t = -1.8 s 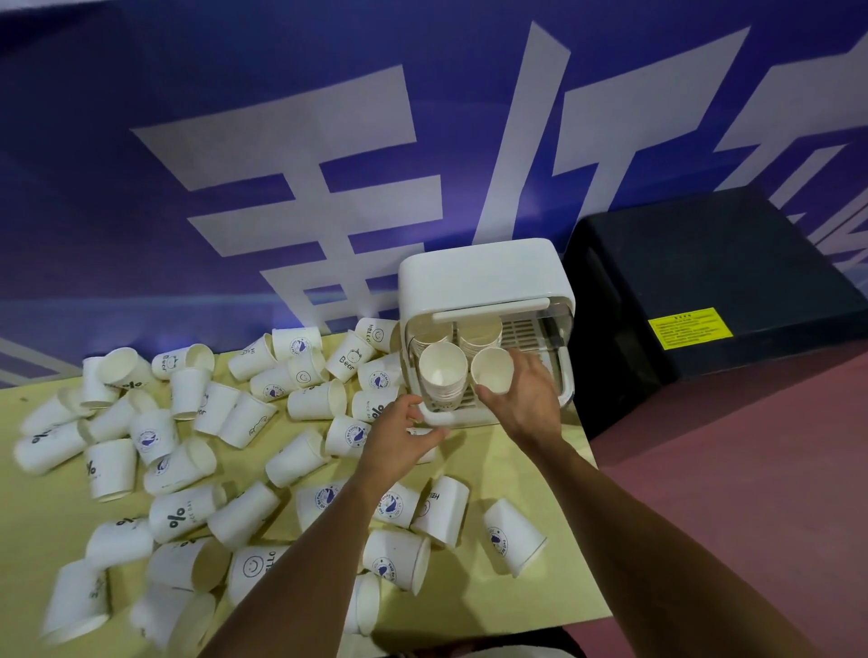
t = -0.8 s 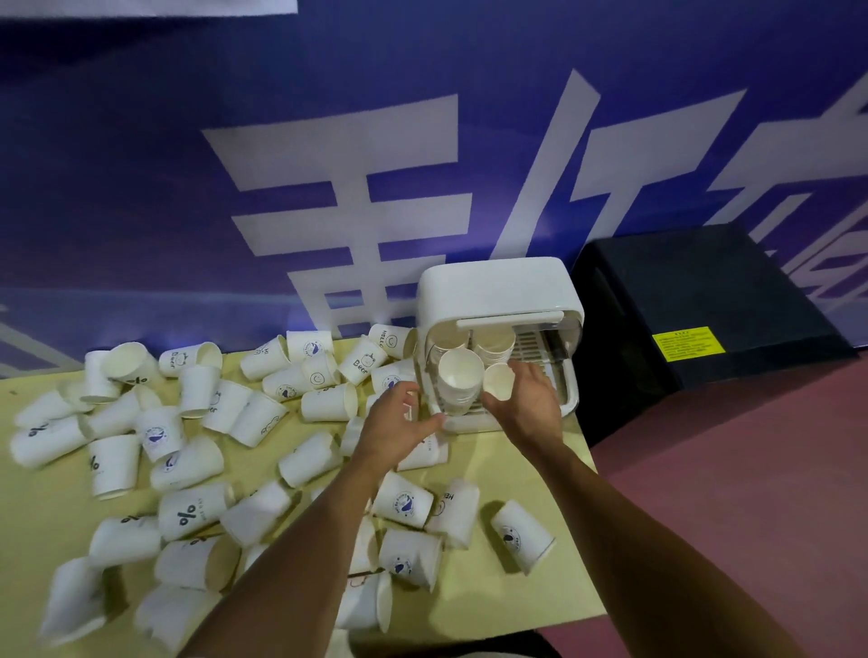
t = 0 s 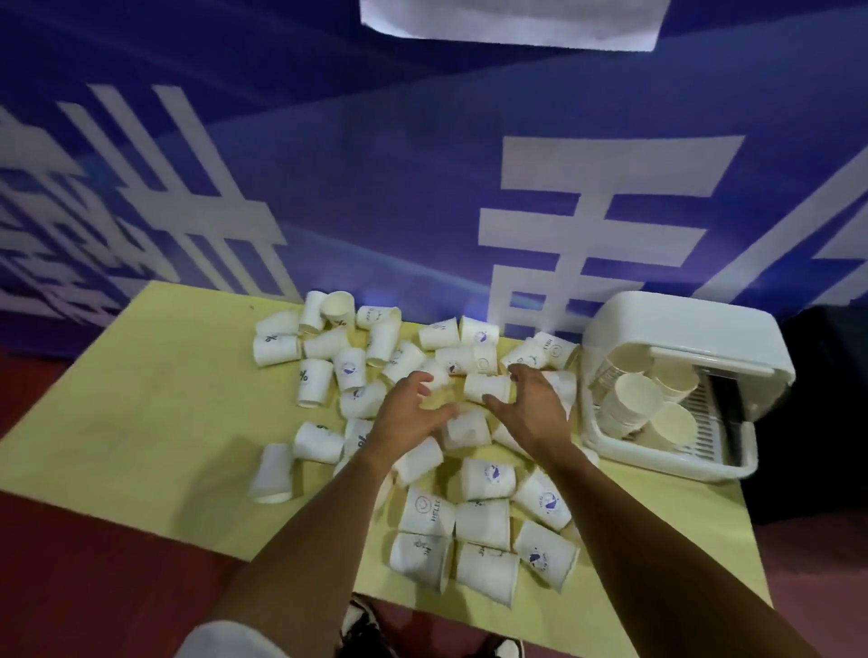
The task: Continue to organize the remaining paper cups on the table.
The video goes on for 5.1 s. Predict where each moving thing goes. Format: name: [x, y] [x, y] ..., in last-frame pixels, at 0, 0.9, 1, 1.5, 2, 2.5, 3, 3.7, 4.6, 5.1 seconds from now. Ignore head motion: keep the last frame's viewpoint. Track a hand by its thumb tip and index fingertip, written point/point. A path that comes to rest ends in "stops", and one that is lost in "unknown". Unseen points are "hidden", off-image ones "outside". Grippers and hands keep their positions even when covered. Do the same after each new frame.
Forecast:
white paper cup with dark print: [339, 309] [339, 309] [339, 309] [338, 306] [331, 301] [337, 302] [438, 353] [613, 419] [713, 416] [723, 424]
white paper cup with percent sign: [277, 350] [277, 350] [277, 350] [271, 345] [271, 344] [294, 339] [373, 367] [519, 416] [625, 452] [641, 448]
left hand: [459, 404]/[434, 379] [288, 355]/[277, 355] [282, 345]/[270, 356] [269, 328]/[249, 356] [270, 329]/[254, 349] [294, 339]/[280, 338] [378, 376]/[358, 359] [528, 432]/[508, 396] [642, 469]/[617, 428] [667, 460]/[637, 428]
right hand: [485, 396]/[511, 367] [320, 344]/[347, 327] [319, 338]/[346, 321] [327, 317]/[354, 295] [318, 309]/[344, 292] [327, 320]/[353, 294] [425, 369]/[462, 338] [596, 435]/[644, 402] [679, 437]/[709, 400] [667, 430]/[674, 426]

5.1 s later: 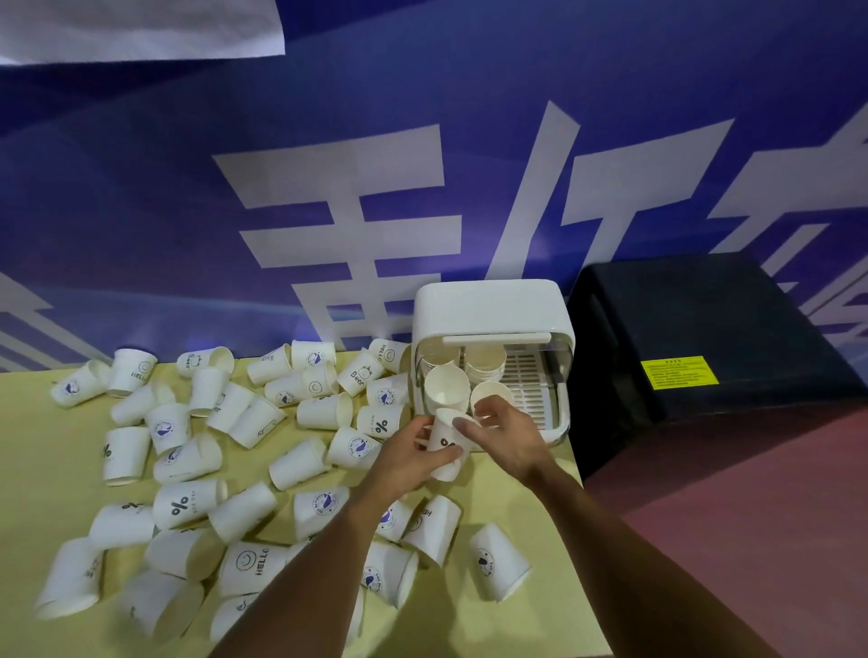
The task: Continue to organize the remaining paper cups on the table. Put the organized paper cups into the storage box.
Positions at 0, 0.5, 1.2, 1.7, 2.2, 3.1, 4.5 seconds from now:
white paper cup with percent sign: [449, 440] [502, 391] [492, 393] [489, 402] stops
left hand: [462, 448]/[445, 421] [462, 442]/[444, 416] [437, 428]/[420, 413] [405, 427]/[392, 408] [272, 435]/[262, 416] [35, 461]/[31, 449] [81, 403]/[74, 389]
right hand: [458, 419]/[475, 411] [481, 392]/[514, 370] [476, 406]/[506, 370] [451, 398]/[471, 376] [309, 419]/[335, 389] [60, 451]/[102, 424] [98, 371]/[143, 363]

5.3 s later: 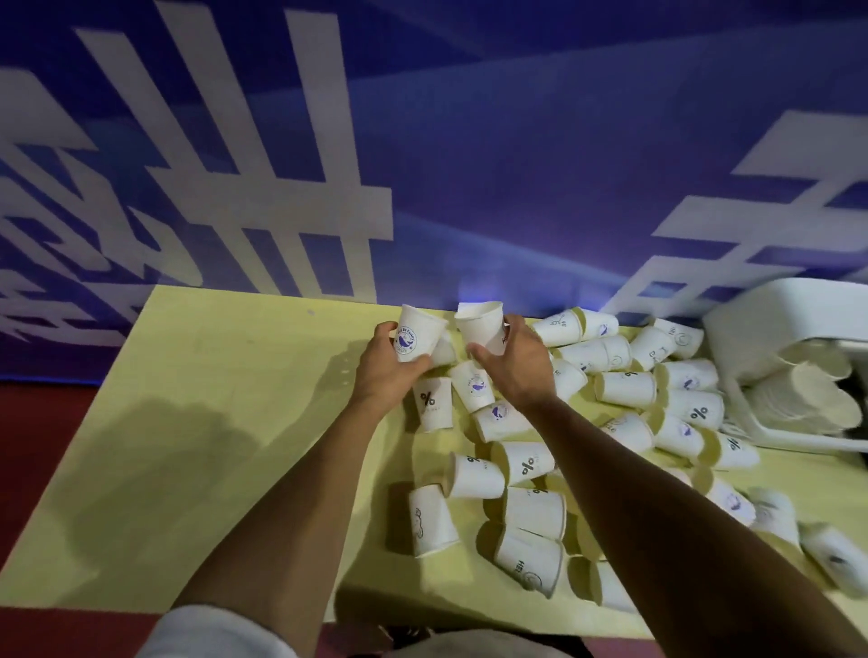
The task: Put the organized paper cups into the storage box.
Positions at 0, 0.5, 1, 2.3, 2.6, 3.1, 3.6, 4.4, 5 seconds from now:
white paper cup with HELLO print: [481, 328] [643, 367] [819, 396] outside outside outside outside hidden hidden
white paper cup with blue logo: [416, 334] [544, 368] [657, 379] [796, 438] [811, 439] [844, 429] outside [842, 408] [842, 408]
left hand: [429, 358]/[399, 327] [569, 401]/[536, 367] [698, 416]/[653, 375] [843, 475]/[803, 434] [867, 475]/[815, 435] outside/[835, 432] [831, 453]/[799, 429] [806, 433]/[770, 407] [670, 435]/[638, 411]
right hand: [470, 344]/[500, 327] [609, 383]/[630, 355] [741, 405]/[755, 370] outside outside outside outside [850, 415]/[856, 379] [703, 429]/[707, 389]

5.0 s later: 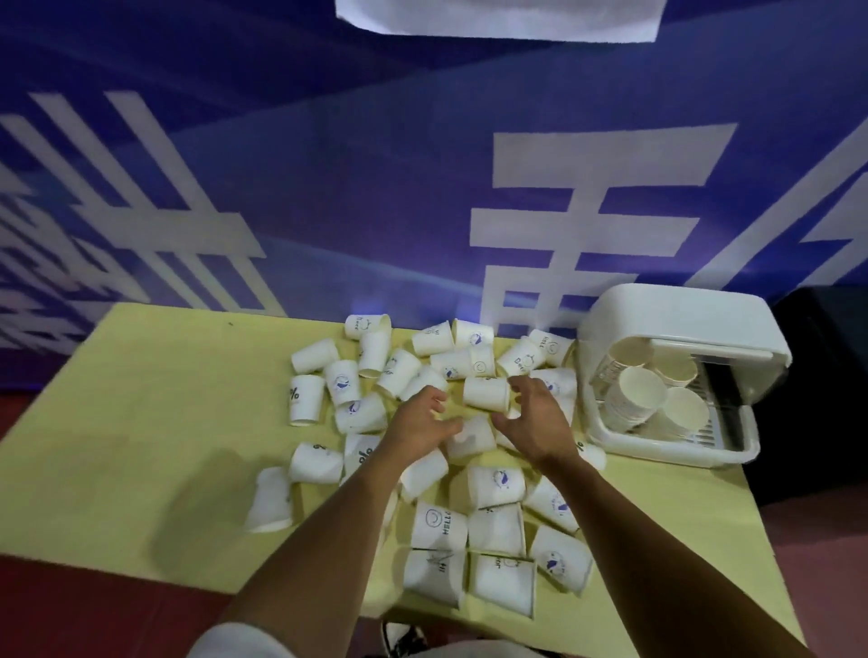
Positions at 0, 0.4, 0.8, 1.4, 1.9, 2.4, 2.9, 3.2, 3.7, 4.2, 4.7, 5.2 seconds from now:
white paper cup with black print: [316, 464] [316, 464] [316, 464] [302, 459] [282, 435] [398, 397] [588, 426] [700, 420] [735, 385] [714, 405] [736, 409] [736, 409]
white paper cup with lettering: [270, 499] [270, 499] [270, 499] [272, 492] [245, 471] [340, 429] [521, 445] [618, 438] [651, 444] [644, 444] [678, 451] [747, 406]
left hand: [466, 422]/[447, 401] [358, 459]/[336, 444] [292, 473]/[274, 461] [284, 483]/[268, 472] [255, 459]/[233, 456] [345, 417]/[320, 403] [524, 435]/[492, 415] [619, 422]/[585, 402] [660, 448]/[621, 430] [646, 463]/[623, 438] [681, 465]/[658, 437] [652, 440]/[632, 421]
right hand: [491, 416]/[509, 381] [390, 439]/[400, 403] [321, 455]/[330, 420] [296, 477]/[306, 435] [279, 451]/[301, 410] [387, 411]/[418, 377] [573, 437]/[597, 403] [677, 423]/[704, 401] [711, 395]/[741, 379] [693, 416]/[712, 396] [693, 424]/[697, 419] [735, 400]/[760, 389]

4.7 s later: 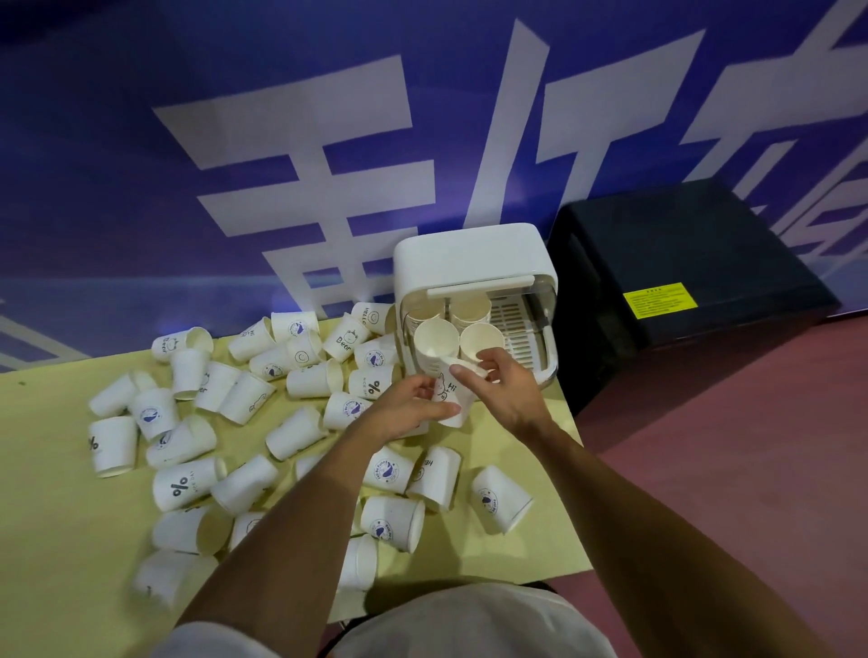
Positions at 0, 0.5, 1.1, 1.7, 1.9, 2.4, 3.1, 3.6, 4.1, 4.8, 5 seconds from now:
white paper cup with lettering: [456, 393] [502, 335] [482, 342] stops
left hand: [459, 407]/[446, 385] [442, 388]/[427, 374] [450, 372]/[418, 342] [448, 365]/[418, 340] [448, 366]/[416, 345] [413, 379]/[385, 352] [256, 459]/[230, 442] [163, 490]/[142, 485] [105, 471]/[72, 464] [123, 441]/[93, 445] [120, 444]/[99, 449]
right hand: [456, 366]/[477, 357] [486, 333]/[518, 315] [471, 353]/[496, 321] [459, 356]/[488, 320] [462, 362]/[489, 324] [440, 369]/[462, 335] [295, 436]/[313, 396] [203, 466]/[220, 422] [141, 465]/[164, 431] [133, 420]/[160, 393] [128, 429]/[156, 401]

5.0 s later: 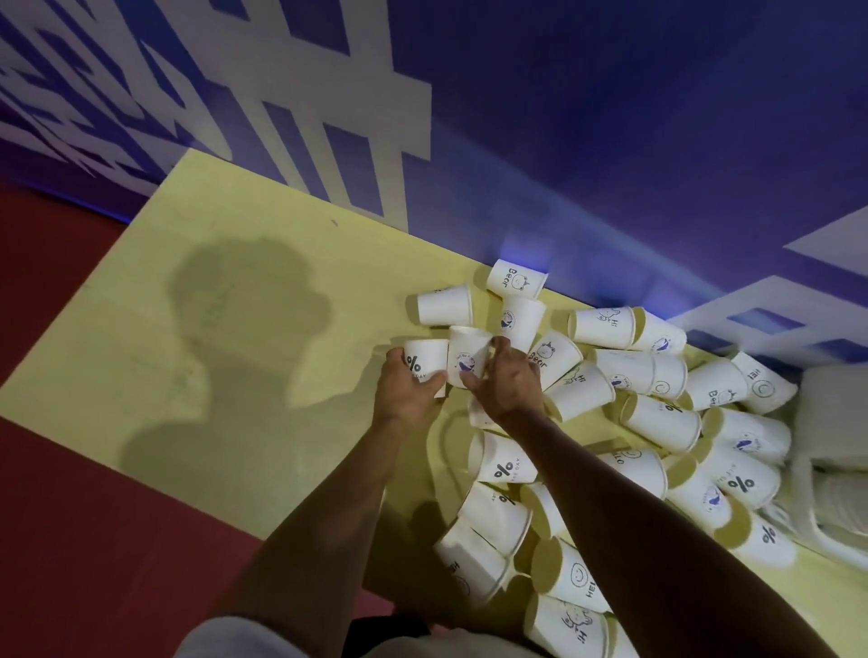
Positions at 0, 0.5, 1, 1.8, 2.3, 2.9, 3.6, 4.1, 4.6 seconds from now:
white paper cup with blue logo: [469, 355] [480, 358] [605, 441] outside outside outside outside outside outside
white paper cup with percent sign: [426, 364] [427, 366] [529, 420] [826, 553] outside outside outside outside outside
left hand: [443, 375]/[411, 359] [444, 383]/[414, 344] [543, 452]/[513, 393] [845, 598]/[800, 520] outside outside outside outside outside
right hand: [463, 367]/[491, 347] [461, 386]/[497, 348] [578, 464]/[624, 431] outside outside outside outside outside outside

